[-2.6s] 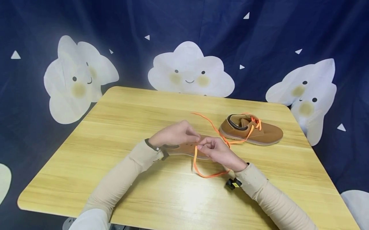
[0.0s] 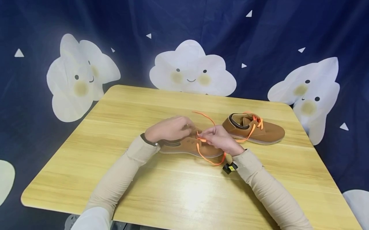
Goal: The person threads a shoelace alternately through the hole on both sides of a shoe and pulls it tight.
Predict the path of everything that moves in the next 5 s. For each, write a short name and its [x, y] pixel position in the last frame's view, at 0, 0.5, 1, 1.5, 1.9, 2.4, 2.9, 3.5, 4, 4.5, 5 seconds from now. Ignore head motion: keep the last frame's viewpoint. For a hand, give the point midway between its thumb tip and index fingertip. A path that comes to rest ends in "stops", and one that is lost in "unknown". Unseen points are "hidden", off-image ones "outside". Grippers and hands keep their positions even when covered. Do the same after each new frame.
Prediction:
orange shoelace: [201, 144] [201, 143] [200, 144] [200, 143] [199, 140] [198, 139] [197, 138] [198, 136] [199, 133] [199, 130] [199, 129]
left hand: [193, 132] [192, 132] [196, 133] [199, 129] [199, 121] [201, 123] [193, 139] [188, 143] [188, 143] [187, 143] [189, 132]
right hand: [198, 137] [200, 137] [198, 139] [198, 136] [199, 137] [200, 127] [196, 124] [204, 109] [208, 106] [228, 95] [230, 100]

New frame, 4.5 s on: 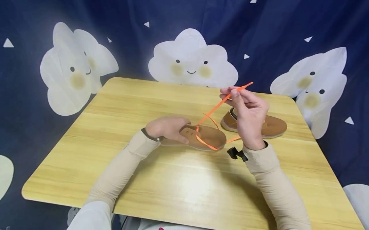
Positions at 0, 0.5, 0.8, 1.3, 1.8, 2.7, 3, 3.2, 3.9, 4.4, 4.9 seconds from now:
orange shoelace: [199, 127] [199, 125] [201, 125] [199, 126] [199, 133] [198, 137] [198, 138] [199, 140] [201, 134] [200, 134] [197, 132]
left hand: [187, 138] [189, 127] [190, 126] [185, 135] [186, 135] [188, 135] [191, 135] [191, 136] [188, 132] [193, 122] [191, 104]
right hand: [230, 90] [232, 95] [236, 98] [217, 113] [200, 137] [199, 139] [197, 140] [198, 136] [214, 145] [214, 143] [214, 141]

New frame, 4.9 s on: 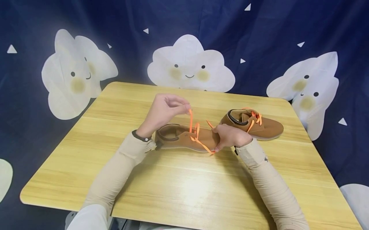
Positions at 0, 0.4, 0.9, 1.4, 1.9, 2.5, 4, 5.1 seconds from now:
left hand: [189, 106] [181, 96] [160, 85] [152, 117] [169, 114] [183, 133] [177, 133] [178, 127]
right hand: [212, 143] [213, 146] [213, 146] [213, 146] [206, 132] [194, 133] [194, 136] [192, 138]

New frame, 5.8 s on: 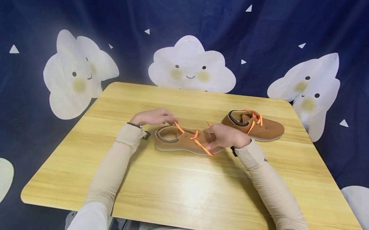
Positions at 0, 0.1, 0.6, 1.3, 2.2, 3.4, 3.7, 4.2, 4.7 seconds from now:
orange shoelace: [194, 136] [193, 136] [194, 136] [195, 136] [202, 133] [205, 130] [204, 124] [198, 128] [198, 128]
left hand: [175, 120] [175, 116] [167, 123] [185, 115] [197, 143] [198, 142] [201, 135] [204, 126] [204, 124]
right hand: [204, 142] [204, 140] [203, 142] [200, 144] [201, 130] [205, 122] [209, 118] [201, 124] [200, 121]

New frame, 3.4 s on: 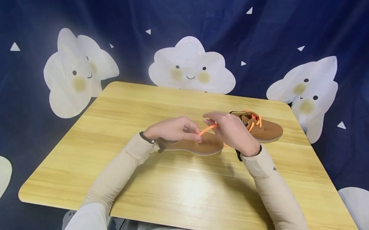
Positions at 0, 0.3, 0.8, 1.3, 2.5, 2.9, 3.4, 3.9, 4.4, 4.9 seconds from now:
orange shoelace: [205, 130] [204, 125] [198, 128] [198, 129] [200, 136] [199, 135] [199, 134] [199, 135] [200, 138] [198, 133]
left hand: [198, 142] [201, 135] [204, 126] [204, 125] [184, 134] [187, 134] [191, 142] [190, 140] [191, 132] [193, 128]
right hand: [205, 122] [209, 118] [202, 125] [200, 122] [194, 121] [192, 125] [191, 129] [200, 139] [205, 147] [206, 147]

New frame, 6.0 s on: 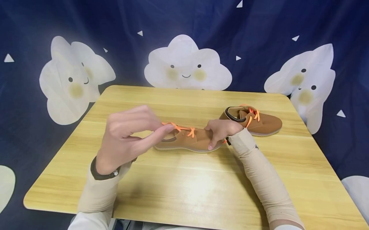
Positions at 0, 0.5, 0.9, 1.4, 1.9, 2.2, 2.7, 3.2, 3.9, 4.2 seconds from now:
orange shoelace: [188, 131] [186, 132] [176, 140] [175, 143] [177, 134] [182, 126] [190, 128] [194, 129] [191, 133] [191, 133]
left hand: [166, 135] [166, 144] [171, 152] [173, 151] [164, 149] [174, 137] [177, 136] stops
right hand: [205, 140] [198, 133] [177, 141] [180, 143] [181, 135] [187, 126] [195, 119] [192, 116] [183, 128] [183, 128]

